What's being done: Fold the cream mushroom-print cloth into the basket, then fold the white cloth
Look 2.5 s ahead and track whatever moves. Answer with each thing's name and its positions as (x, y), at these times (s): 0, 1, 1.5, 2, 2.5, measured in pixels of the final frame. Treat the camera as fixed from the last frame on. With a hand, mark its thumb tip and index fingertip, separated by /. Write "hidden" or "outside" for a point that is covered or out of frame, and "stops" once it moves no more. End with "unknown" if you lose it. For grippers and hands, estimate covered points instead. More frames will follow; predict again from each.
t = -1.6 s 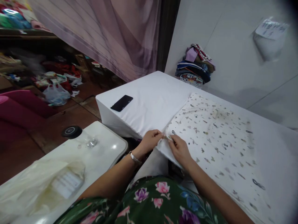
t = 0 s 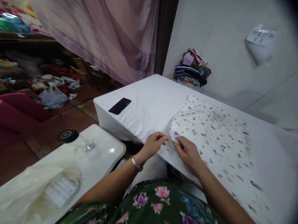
left hand: (166, 137)/(165, 140) (175, 133)/(173, 137) (173, 138)/(170, 139) (174, 140)/(169, 140) (172, 141)/(169, 141)

